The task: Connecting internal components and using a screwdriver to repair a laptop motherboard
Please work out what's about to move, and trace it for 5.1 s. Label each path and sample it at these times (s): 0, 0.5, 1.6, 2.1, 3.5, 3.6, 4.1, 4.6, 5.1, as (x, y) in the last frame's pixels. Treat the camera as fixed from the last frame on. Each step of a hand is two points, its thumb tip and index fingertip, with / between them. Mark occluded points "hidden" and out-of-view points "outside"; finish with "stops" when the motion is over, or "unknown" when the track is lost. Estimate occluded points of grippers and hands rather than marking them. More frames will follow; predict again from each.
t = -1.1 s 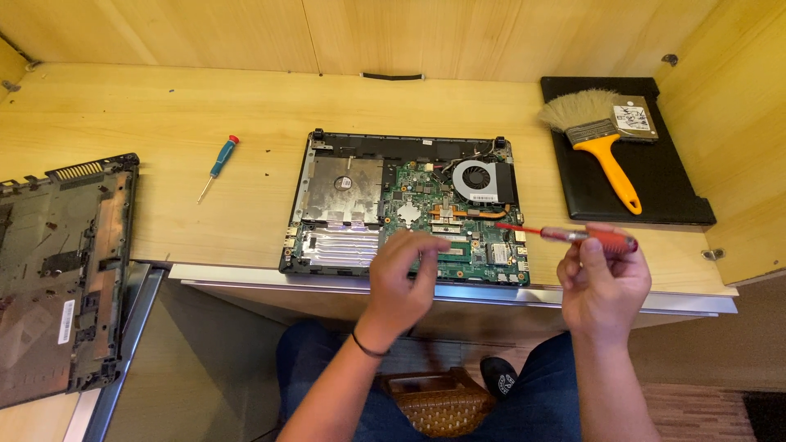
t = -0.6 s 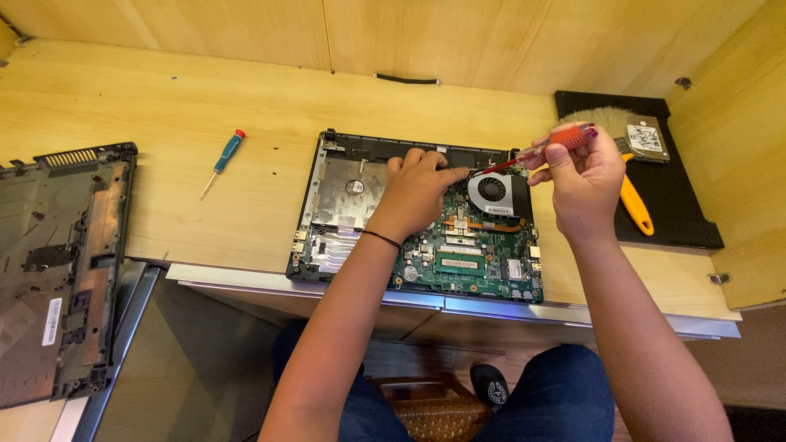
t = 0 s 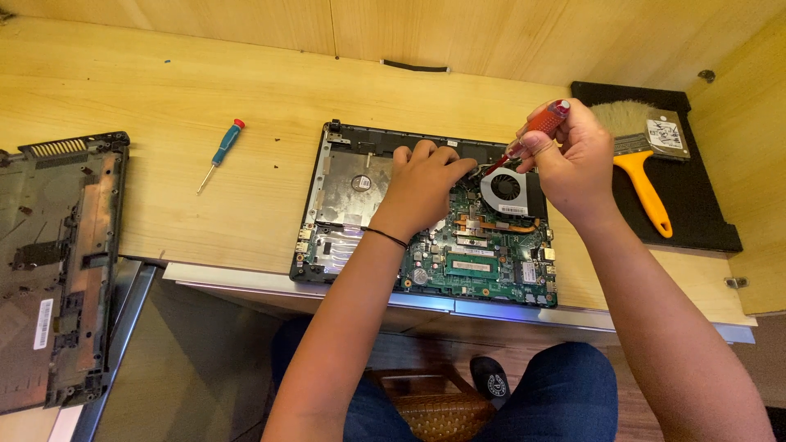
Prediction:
red-handled screwdriver: (522, 141) (512, 138) (503, 132) (507, 119) (494, 127) (495, 131) (496, 130) (496, 134) (495, 137)
left hand: (443, 184)/(470, 167) (446, 183)/(466, 168) (447, 179)/(470, 162) (515, 146)/(504, 140) (498, 136)/(492, 104) (509, 143)/(497, 102) (498, 133)/(491, 96) (509, 144)/(486, 91) (512, 146)/(481, 82)
right hand: (526, 132)/(533, 123) (513, 126)/(519, 120) (490, 129)/(498, 101) (487, 104)/(536, 118) (505, 116)/(488, 110) (506, 113)/(509, 107) (507, 109)/(490, 110) (480, 110)/(504, 105) (502, 94)/(535, 103)

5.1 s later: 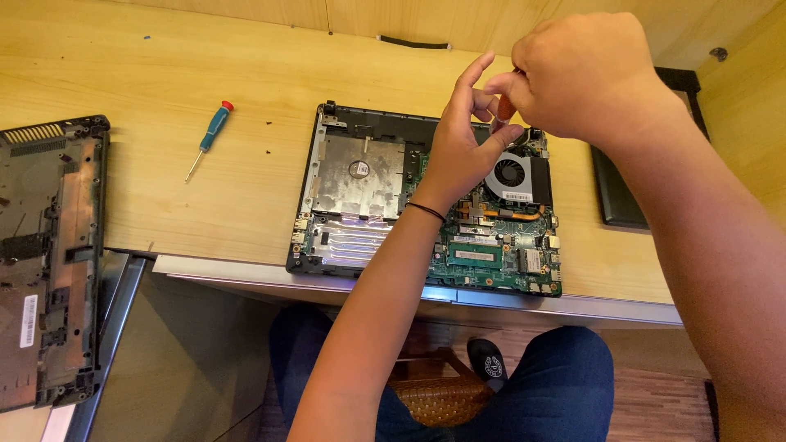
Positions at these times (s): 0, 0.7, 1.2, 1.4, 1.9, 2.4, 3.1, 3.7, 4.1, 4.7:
red-handled screwdriver: (501, 118) (506, 114) (494, 116) (490, 116) (525, 126) (560, 135) (564, 169) (568, 169) (589, 168) (596, 168)
left hand: (520, 128)/(488, 58) (503, 118)/(488, 57) (516, 126)/(498, 68) (508, 124)/(490, 71) (523, 129)/(501, 64) (298, 141)/(308, 118) (242, 155)/(266, 127) (266, 124)/(268, 132) (258, 116)/(260, 126) (249, 117)/(263, 114)
right hand: (510, 71)/(544, 81) (518, 92)/(503, 94) (467, 83)/(531, 109) (504, 118)/(495, 88) (527, 119)/(538, 119) (586, 127)/(580, 136) (588, 178)/(586, 170) (592, 180)/(590, 173) (614, 179)/(611, 172) (622, 180)/(617, 172)

